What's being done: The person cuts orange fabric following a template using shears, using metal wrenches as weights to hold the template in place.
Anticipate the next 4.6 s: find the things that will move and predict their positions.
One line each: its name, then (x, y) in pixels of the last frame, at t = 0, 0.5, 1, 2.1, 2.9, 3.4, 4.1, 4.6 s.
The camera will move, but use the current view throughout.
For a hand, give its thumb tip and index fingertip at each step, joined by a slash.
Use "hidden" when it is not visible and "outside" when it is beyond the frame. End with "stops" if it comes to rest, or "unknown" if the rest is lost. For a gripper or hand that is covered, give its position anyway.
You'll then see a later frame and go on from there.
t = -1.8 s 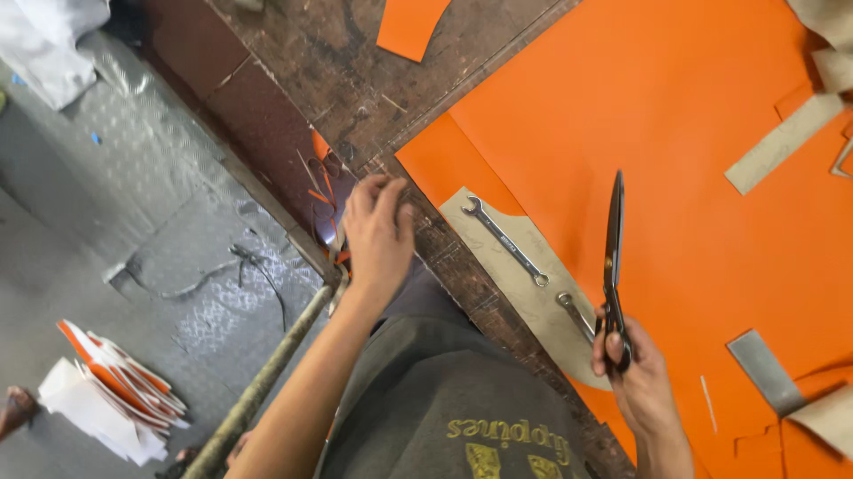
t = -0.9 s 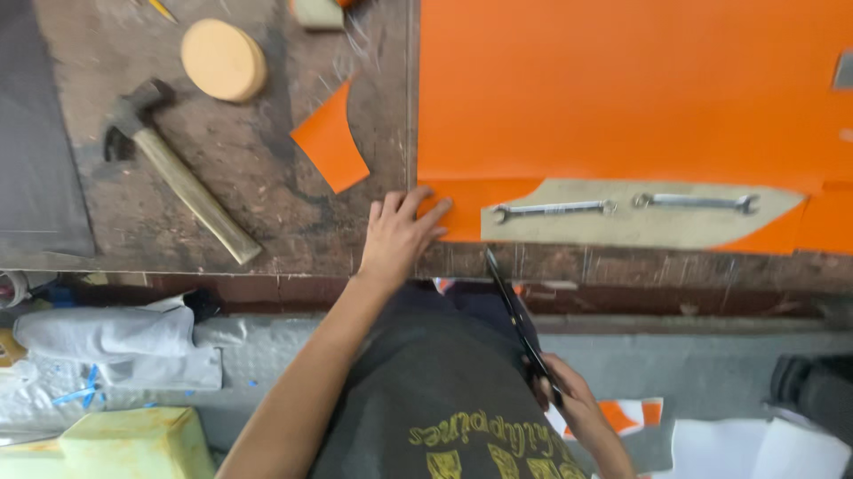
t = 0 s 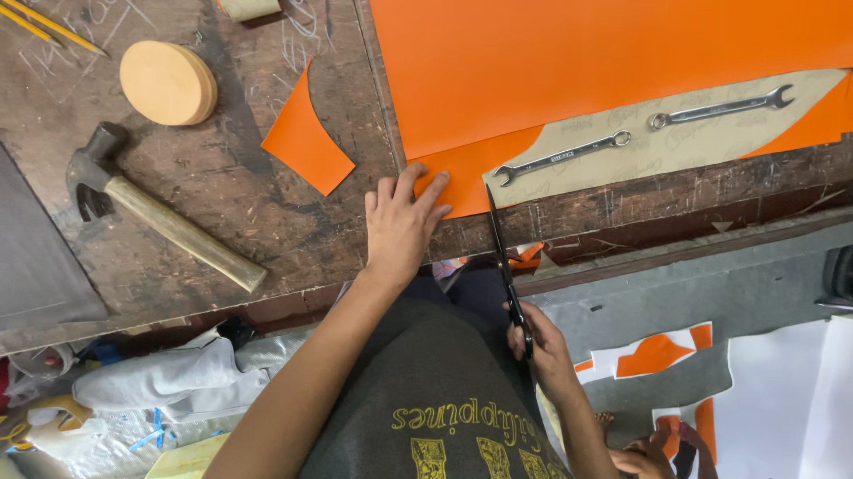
black-handled shears: (507, 273) (501, 267) (500, 238) outside outside outside outside outside
square orange fabric piece: (450, 186) (450, 186) (457, 184) outside stops
left hand: (445, 210)/(443, 175) (444, 212)/(444, 176) (449, 218)/(448, 177) outside outside outside outside outside
right hand: (513, 329)/(506, 309) (507, 318)/(499, 297) (512, 302)/(502, 277) outside outside outside outside outside

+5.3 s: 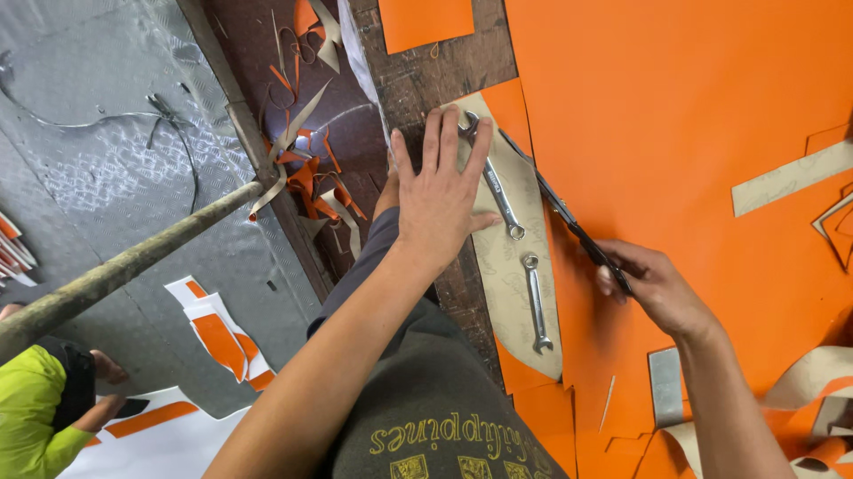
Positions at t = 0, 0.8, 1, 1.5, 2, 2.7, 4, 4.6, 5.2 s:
black-handled shears: (560, 209) (540, 191) (543, 191) (558, 203) (626, 216) (576, 298) (519, 366) (594, 329) (588, 314)
small curved orange offcut: (508, 110) (508, 110) (508, 110) (508, 110) outside hidden hidden hidden hidden
left hand: (497, 226)/(483, 123) (503, 223)/(471, 113) (503, 224)/(471, 116) (514, 224)/(479, 117) (508, 192)/(477, 98) outside (495, 246)/(504, 167) (528, 266)/(544, 247) (544, 279)/(550, 239)
right hand: (601, 271)/(584, 251) (566, 250)/(551, 236) (568, 252)/(554, 235) (581, 247)/(562, 228) (623, 272)/(600, 252) (556, 347)/(541, 316) (517, 417)/(508, 397) (625, 383)/(608, 362) (631, 359)/(613, 340)

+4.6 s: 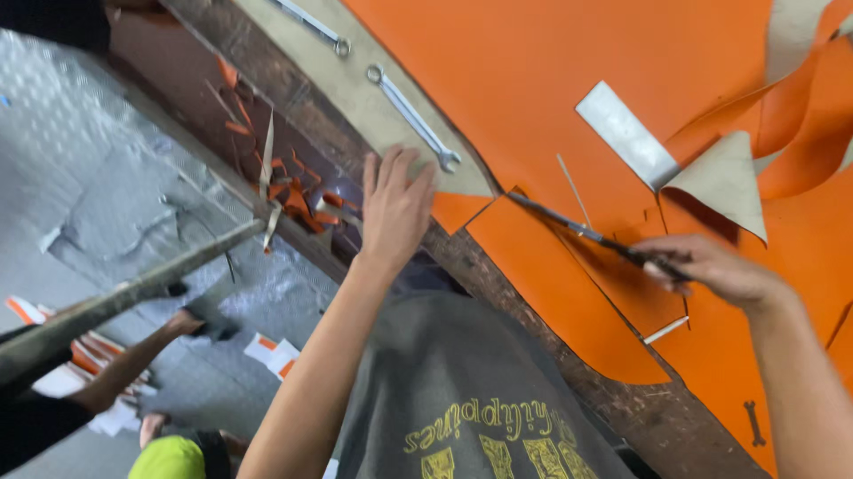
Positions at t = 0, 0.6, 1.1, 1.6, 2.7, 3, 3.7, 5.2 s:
black-handled shears: (586, 233) (562, 220) (550, 223) (529, 230) (487, 246) (474, 249) (461, 260) (660, 209)
long orange fabric strip with curved end: (560, 286) (560, 286) (560, 286) (560, 286) (560, 286) (560, 286) (560, 286) (550, 308)
left hand: (432, 192)/(427, 162) (462, 197)/(425, 151) (463, 201)/(425, 152) (435, 188)/(424, 150) (421, 192)/(421, 154) (418, 192)/(420, 157) (407, 192)/(413, 155) (462, 229)/(484, 212)
right hand: (655, 270)/(629, 260) (642, 238)/(618, 234) (622, 245)/(604, 239) (611, 253)/(587, 243) (569, 279)/(548, 269) (545, 287)/(530, 278) (522, 303)/(510, 289) (637, 268)/(659, 246)

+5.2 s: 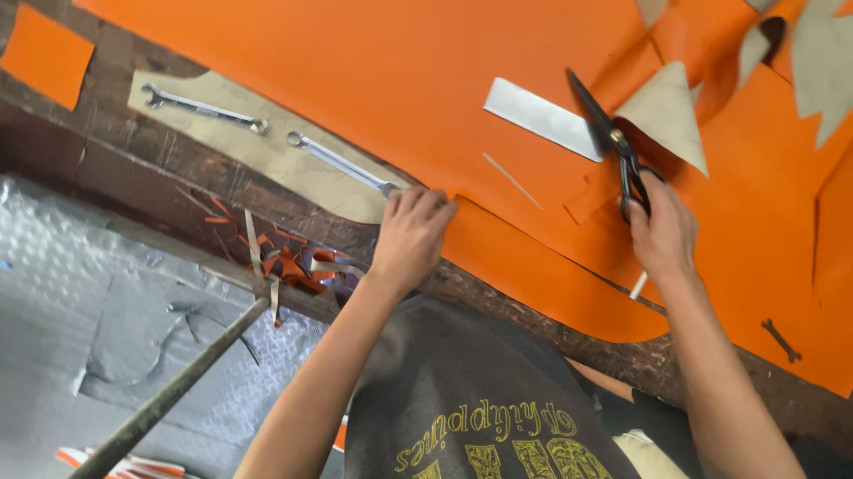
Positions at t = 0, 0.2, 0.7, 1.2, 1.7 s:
black-handled shears: (617, 138) (610, 105) (631, 86) stops
long orange fabric strip with curved end: (546, 277) (543, 276) (566, 281) (569, 272) (650, 266)
white marking stick: (638, 285) (638, 285) (649, 266) (674, 290) (721, 307)
left hand: (439, 231)/(453, 207) (473, 262)/(487, 235) (471, 261)/(482, 231) (478, 249)/(500, 221) (538, 247)/(530, 224)
right hand: (633, 204)/(644, 173) (630, 169)/(636, 137) (588, 257)/(611, 251) (621, 277)/(621, 266) (644, 274)/(631, 267)

